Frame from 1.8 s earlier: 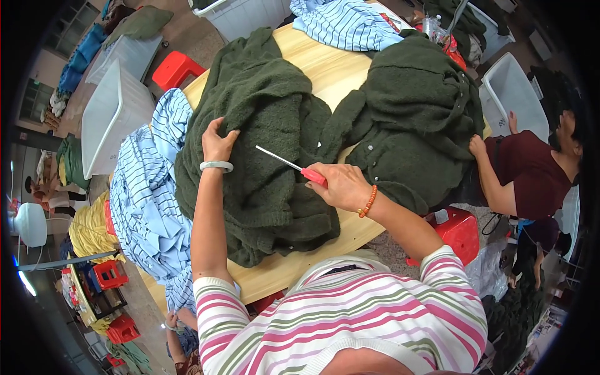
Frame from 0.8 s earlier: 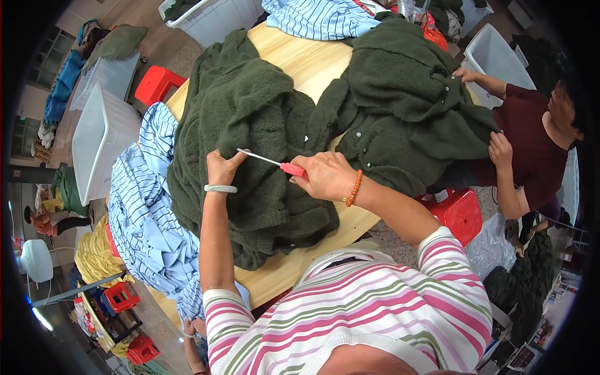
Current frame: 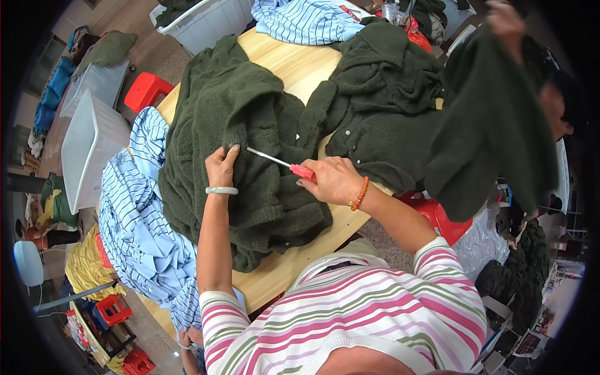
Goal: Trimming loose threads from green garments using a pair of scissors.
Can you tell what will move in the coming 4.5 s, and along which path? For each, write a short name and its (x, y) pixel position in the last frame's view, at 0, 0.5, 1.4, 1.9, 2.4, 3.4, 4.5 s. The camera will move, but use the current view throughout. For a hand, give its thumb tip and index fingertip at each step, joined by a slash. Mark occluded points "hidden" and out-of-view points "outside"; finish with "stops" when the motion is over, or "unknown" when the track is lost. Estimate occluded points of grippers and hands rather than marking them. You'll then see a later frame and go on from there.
red-handled thread trimming tool: (291, 167) (307, 169) (337, 219) (400, 179) (448, 144) (324, 181) (311, 180)
dark green buttoned cardigan: (248, 155) (240, 148) (262, 155) (336, 114) (413, 85) (382, 80) (382, 80)
dark green buttoned cardigan: hidden hidden hidden (205, 187) (205, 187) (269, 138) (254, 153)
left hand: (237, 145)/(239, 149) (237, 181)/(209, 172) (280, 250)/(267, 212) (386, 233)/(382, 188) (339, 202)/(333, 187) (263, 155)/(263, 161) (243, 179)/(240, 182)
right hand: (303, 183)/(310, 175) (317, 183)/(320, 178) (345, 224)/(346, 217) (407, 100)/(409, 80) (440, 122)/(443, 114) (338, 192)/(333, 178) (323, 188)/(319, 178)

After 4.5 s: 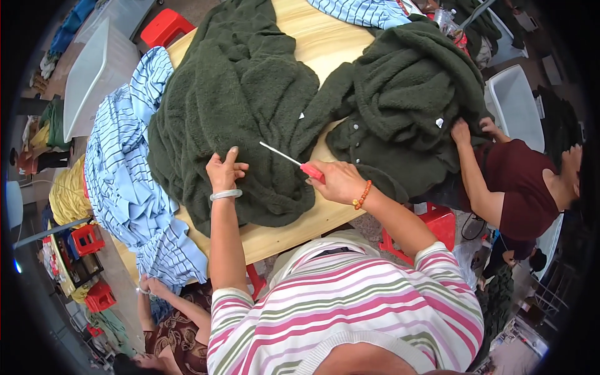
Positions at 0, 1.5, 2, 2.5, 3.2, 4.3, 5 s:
red-handled thread trimming tool: (301, 166) (301, 177) (297, 191) (294, 198) (350, 155) (328, 144) (346, 140)
dark green buttoned cardigan: (244, 127) (237, 133) (240, 129) (251, 108) (231, 103) (200, 123) (245, 120)
left hand: (232, 145)/(229, 147) (244, 175)/(238, 185) (256, 181)/(255, 182) (251, 189)/(252, 174) (147, 127)/(137, 122) unknown
right hand: (311, 179)/(311, 167) (313, 188)/(312, 178) (314, 203)/(317, 193) (313, 210)/(314, 201) (353, 171)/(354, 158) (335, 161)/(331, 144) (350, 157)/(351, 143)

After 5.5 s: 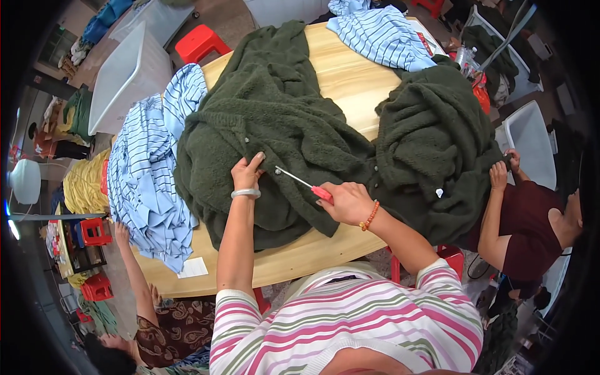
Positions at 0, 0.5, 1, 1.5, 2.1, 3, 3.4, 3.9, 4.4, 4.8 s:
red-handled thread trimming tool: (312, 187) (303, 179) (285, 168) (323, 198) (323, 203) (290, 191) (323, 215) (417, 182) (478, 155) (360, 200)
dark green buttoned cardigan: (281, 150) (276, 147) (279, 144) (282, 151) (276, 151) (272, 159) (272, 162) (355, 144) (452, 136) (438, 144)
dark green buttoned cardigan: hidden hidden hidden hidden hidden hidden hidden (225, 216) (225, 216) (264, 177)
left hand: (260, 153)/(260, 151) (245, 137)/(232, 135) (235, 141)/(235, 139) (267, 162)/(269, 164) (264, 177)/(267, 177) (269, 185)/(272, 188) (218, 198)/(215, 198) (402, 246)/(405, 236) (383, 208)/(384, 190) (255, 240)/(249, 230)
right hand: (323, 202)/(326, 192) (311, 192)/(311, 181) (297, 184)/(304, 177) (333, 208)/(337, 201) (332, 217)/(338, 209) (301, 206)/(304, 194) (327, 226)/(327, 217) (370, 213)/(374, 195) (468, 169)/(476, 164) (366, 215)/(364, 195)

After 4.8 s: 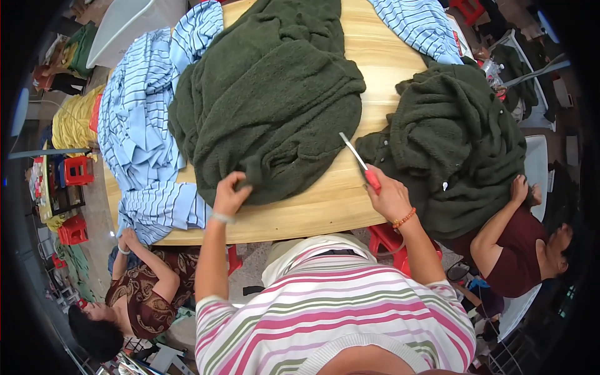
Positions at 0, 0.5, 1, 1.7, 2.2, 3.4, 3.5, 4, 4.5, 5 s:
red-handled thread trimming tool: (366, 170) (337, 185) (360, 200) (348, 213) (331, 216) (336, 226) (339, 222) (341, 225) (337, 228) (339, 221)
dark green buttoned cardigan: (272, 122) (256, 143) (270, 143) (285, 143) (278, 144) (278, 152) (280, 153) (283, 153) (279, 147) (274, 140)
left hand: (244, 190)/(240, 179) (289, 202)/(276, 187) (317, 182)/(316, 176) (306, 199)/(306, 191) (297, 190)/(298, 187) (297, 209)/(297, 203) (302, 215)/(300, 204) (302, 222)/(305, 214) (288, 210)/(286, 203) (291, 208)/(289, 206)
right hand: (369, 186)/(371, 165) (346, 199)/(343, 182) (366, 215)/(365, 201) (357, 224)/(357, 215) (343, 227)/(347, 222) (351, 234)/(354, 230) (352, 232)/(355, 228) (353, 234)/(357, 228) (351, 234)/(353, 229) (349, 230)/(350, 224)

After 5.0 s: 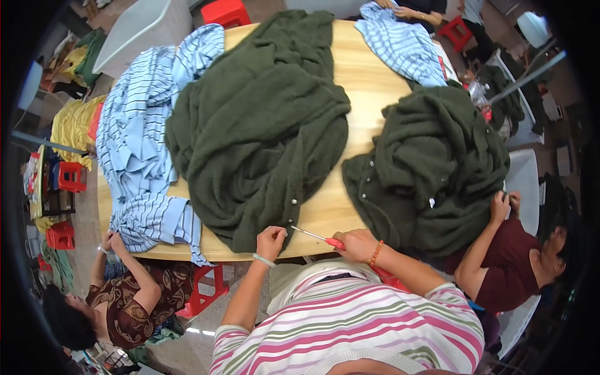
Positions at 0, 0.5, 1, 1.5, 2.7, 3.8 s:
red-handled thread trimming tool: (326, 240) (365, 174) (351, 182) (335, 227) (334, 199) (357, 210)
dark green buttoned cardigan: (262, 155) (283, 154) (308, 167) (311, 163) (318, 157) (315, 152)
left hand: (278, 229)/(276, 227) (305, 211)/(307, 204) (294, 202)/(279, 186) (288, 197)/(286, 197) (289, 168)/(287, 168) (318, 173)/(317, 177)
right hand: (336, 249)/(338, 243) (361, 192)/(360, 182) (352, 197)/(354, 187) (346, 240)/(347, 232) (343, 219)/(347, 212) (363, 229)/(366, 224)

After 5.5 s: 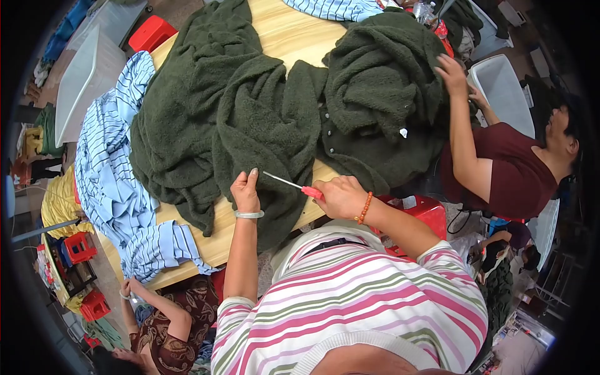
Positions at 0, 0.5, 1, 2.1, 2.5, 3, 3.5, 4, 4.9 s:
red-handled thread trimming tool: (302, 188) (309, 191) (319, 192) (423, 123) (385, 118) (338, 126) (310, 145) (280, 141) (278, 138)
dark green buttoned cardigan: (267, 141) (265, 144) (265, 141) (423, 73) (401, 81) stops
dark green buttoned cardigan: (180, 131) (180, 131) (180, 131) (180, 131) (180, 131) (180, 131) (212, 115) stops
left hand: (255, 169)/(254, 178) (253, 173)/(250, 165) (250, 193)/(230, 181) outside/(512, 210) unknown
right hand: (318, 200)/(319, 191) (324, 202)/(329, 196) (332, 205)/(331, 196) (424, 109)/(423, 116) (380, 134)/(381, 119) (341, 143)/(341, 127) (315, 158)/(313, 146) (290, 153)/(293, 147) (289, 150)/(294, 147)

